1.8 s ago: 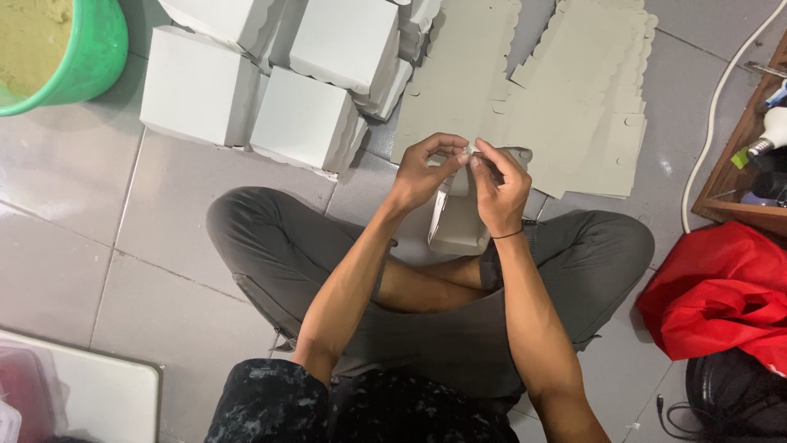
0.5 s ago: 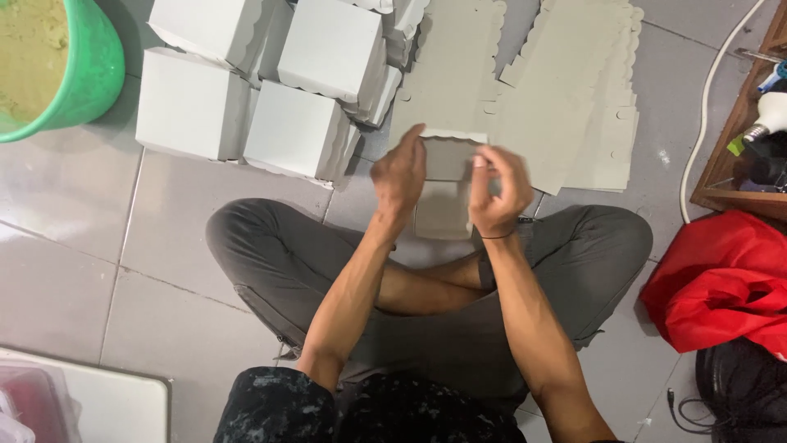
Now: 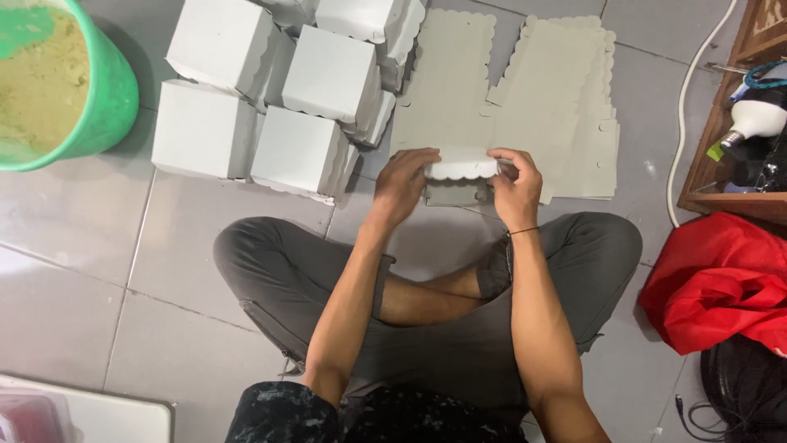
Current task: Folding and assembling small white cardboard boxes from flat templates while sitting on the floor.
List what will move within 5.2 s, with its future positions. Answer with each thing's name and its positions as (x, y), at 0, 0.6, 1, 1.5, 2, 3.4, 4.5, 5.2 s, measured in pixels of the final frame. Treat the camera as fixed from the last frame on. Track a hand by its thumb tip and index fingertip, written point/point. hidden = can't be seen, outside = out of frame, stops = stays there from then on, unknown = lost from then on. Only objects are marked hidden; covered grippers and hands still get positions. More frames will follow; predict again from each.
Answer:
white cardboard box with scalloped lid: (460, 176) (454, 182) (449, 161) (454, 151) (452, 153) (340, 3) stops
scalloped cardboard box template: (445, 92) (445, 92) (445, 92) (445, 92) (445, 92) (445, 92) (442, 120) (432, 118)
left hand: (423, 176)/(441, 159) (439, 190)/(419, 189) (432, 171)/(417, 173) (431, 168)/(412, 159) (430, 165)/(426, 165) (482, 171)/(472, 157) (459, 197)/(453, 186) (402, 201)/(405, 192)
right hand: (494, 179)/(488, 155) (473, 190)/(483, 192) (460, 184)/(472, 182) (468, 170)/(479, 172) (465, 170)/(473, 163) (532, 162)/(549, 151) (450, 184)/(465, 178) (447, 198)/(446, 194)

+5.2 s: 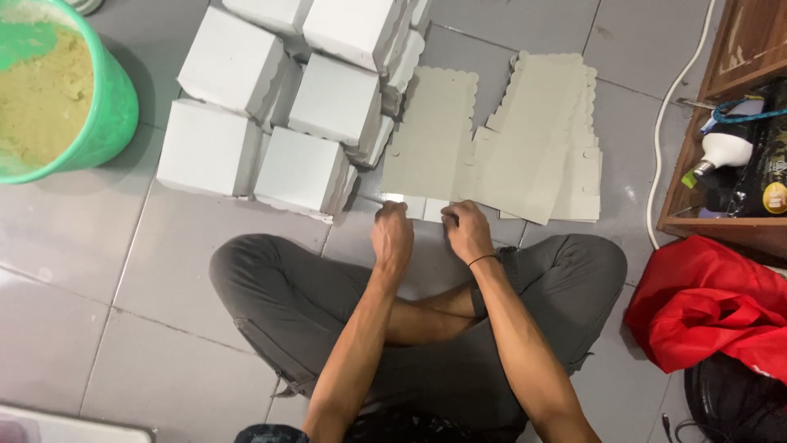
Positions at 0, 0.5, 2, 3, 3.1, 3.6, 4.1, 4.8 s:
scalloped cardboard box template: (430, 143) (435, 141) (446, 138) (451, 141) (463, 145) (462, 153) (461, 155) (434, 146)
left hand: (403, 219)/(405, 211) (396, 222)/(409, 209) (416, 190)/(411, 185) (428, 199)/(423, 189) (427, 205)/(429, 195) (437, 210)/(429, 200) (428, 210)/(424, 206) (409, 188)/(391, 175)
right hand: (445, 218)/(444, 214) (443, 226)/(442, 207) (432, 201)/(431, 186) (436, 207)/(432, 198) (442, 208)/(437, 200) (441, 212)/(437, 203) (440, 212)/(434, 200) (464, 205)/(470, 194)

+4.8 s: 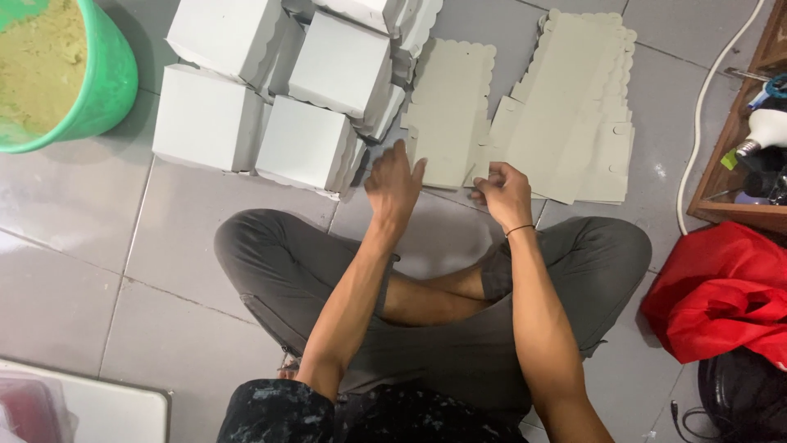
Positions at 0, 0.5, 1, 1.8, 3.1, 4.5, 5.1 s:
scalloped cardboard box template: (449, 117) (453, 112) (452, 112) (452, 112) (453, 134) (450, 146) (458, 159)
left hand: (420, 164)/(401, 149) (455, 186)/(460, 181) (456, 183)/(459, 174) (461, 186)/(463, 175) (441, 164)/(411, 134) (419, 184)/(424, 145) (419, 192)/(431, 149)
right hand: (478, 182)/(485, 171) (473, 179)/(479, 166) (467, 182)/(473, 167) (470, 183)/(470, 173) (480, 193)/(491, 177) (474, 186)/(474, 147) (472, 189)/(477, 160)

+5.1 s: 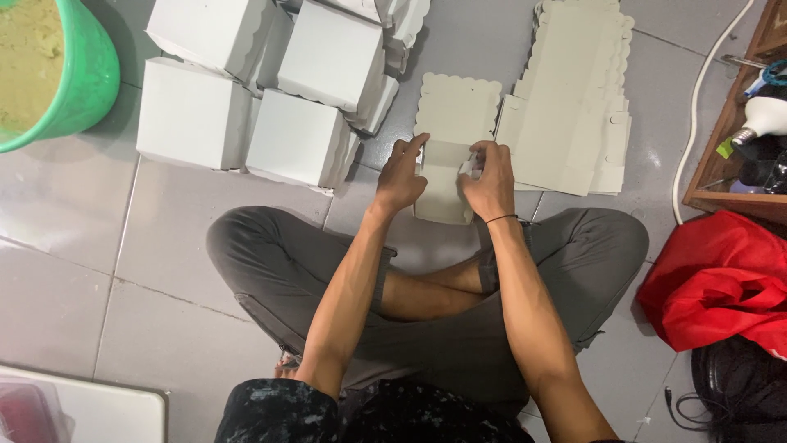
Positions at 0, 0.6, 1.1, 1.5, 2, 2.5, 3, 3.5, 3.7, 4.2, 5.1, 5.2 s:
scalloped cardboard box template: (453, 148) (473, 147) (473, 168) (472, 168) (472, 168) (477, 171) (476, 166) (469, 167) (465, 166) (453, 170) (421, 144) (421, 147)
left hand: (413, 183)/(425, 138) (447, 190)/(437, 149) (435, 167)/(433, 167) (436, 165)/(436, 164) (438, 164)/(436, 164) (440, 162)/(439, 160) (449, 177)/(445, 172) (432, 176)/(430, 186) (428, 175)/(427, 182) (424, 169)/(414, 165) (441, 163)/(443, 157) (439, 164)/(441, 159)
right hand: (467, 179)/(472, 148) (456, 164)/(458, 155) (445, 169)/(449, 178) (451, 172)/(449, 166) (446, 169)/(445, 178) (451, 170)/(450, 182) (456, 172)/(452, 165) (451, 177)/(448, 169) (451, 180)/(449, 173) (482, 161)/(481, 152) (459, 167)/(461, 157) (456, 166)/(460, 159)

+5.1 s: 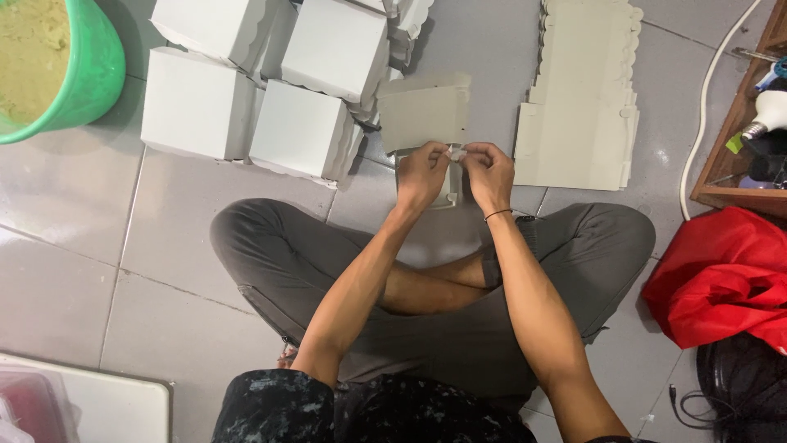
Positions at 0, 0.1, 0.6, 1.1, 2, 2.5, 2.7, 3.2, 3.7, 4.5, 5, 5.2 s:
scalloped cardboard box template: (427, 138) (427, 141) (425, 139) (425, 137) (429, 138) (431, 139) (433, 140) (451, 146) (456, 162) (457, 180) (448, 178) (442, 178)
left hand: (446, 157)/(449, 151) (445, 158)/(447, 153) (442, 157)/(447, 155) (447, 160)/(451, 158) (450, 157)/(449, 155) (443, 163)/(442, 159) (445, 167)/(443, 162) (432, 138)/(421, 112) (426, 136)/(419, 104) (437, 138)/(445, 129) (412, 138)/(427, 119) (469, 155)/(458, 144)
right hand: (465, 162)/(466, 151) (462, 160)/(466, 154) (461, 159)/(465, 151) (461, 160)/(468, 152) (466, 161)/(464, 156) (457, 165)/(458, 161) (456, 162)/(458, 162) (473, 165)/(479, 168) (495, 135)/(512, 117) (495, 139)/(504, 125) (488, 149)/(493, 138) (482, 148)/(488, 142)

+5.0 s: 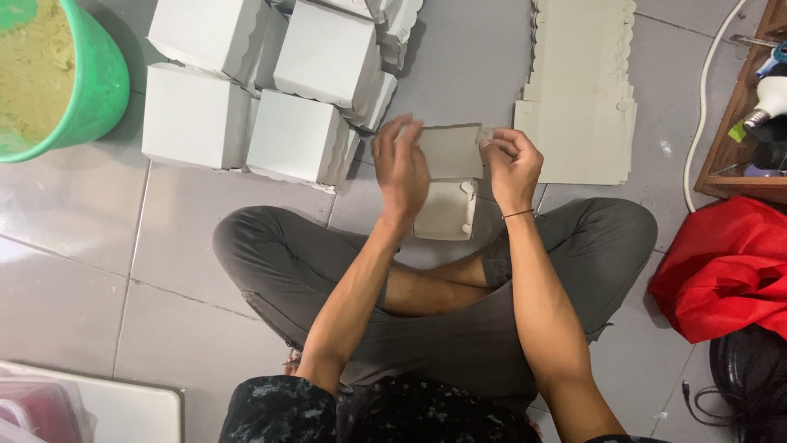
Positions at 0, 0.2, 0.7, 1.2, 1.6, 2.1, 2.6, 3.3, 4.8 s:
scalloped cardboard box template: (448, 177) (440, 178) (433, 179) (436, 177) (434, 178) (433, 181) (425, 176) (428, 174) (463, 160)
left hand: (408, 139)/(423, 120) (466, 154)/(454, 144) (459, 151)/(458, 144) (457, 153)/(459, 149) (457, 152)/(459, 148) (455, 154)/(459, 151) (455, 152)/(457, 148) (442, 147)/(453, 137) (444, 144)/(421, 114)
right hand: (487, 147)/(491, 136) (480, 147)/(486, 140) (474, 148)/(474, 146) (472, 149)/(472, 150) (469, 151)/(470, 150) (473, 149)/(475, 148) (465, 151)/(465, 150) (467, 151)/(466, 150) (516, 139)/(516, 119)

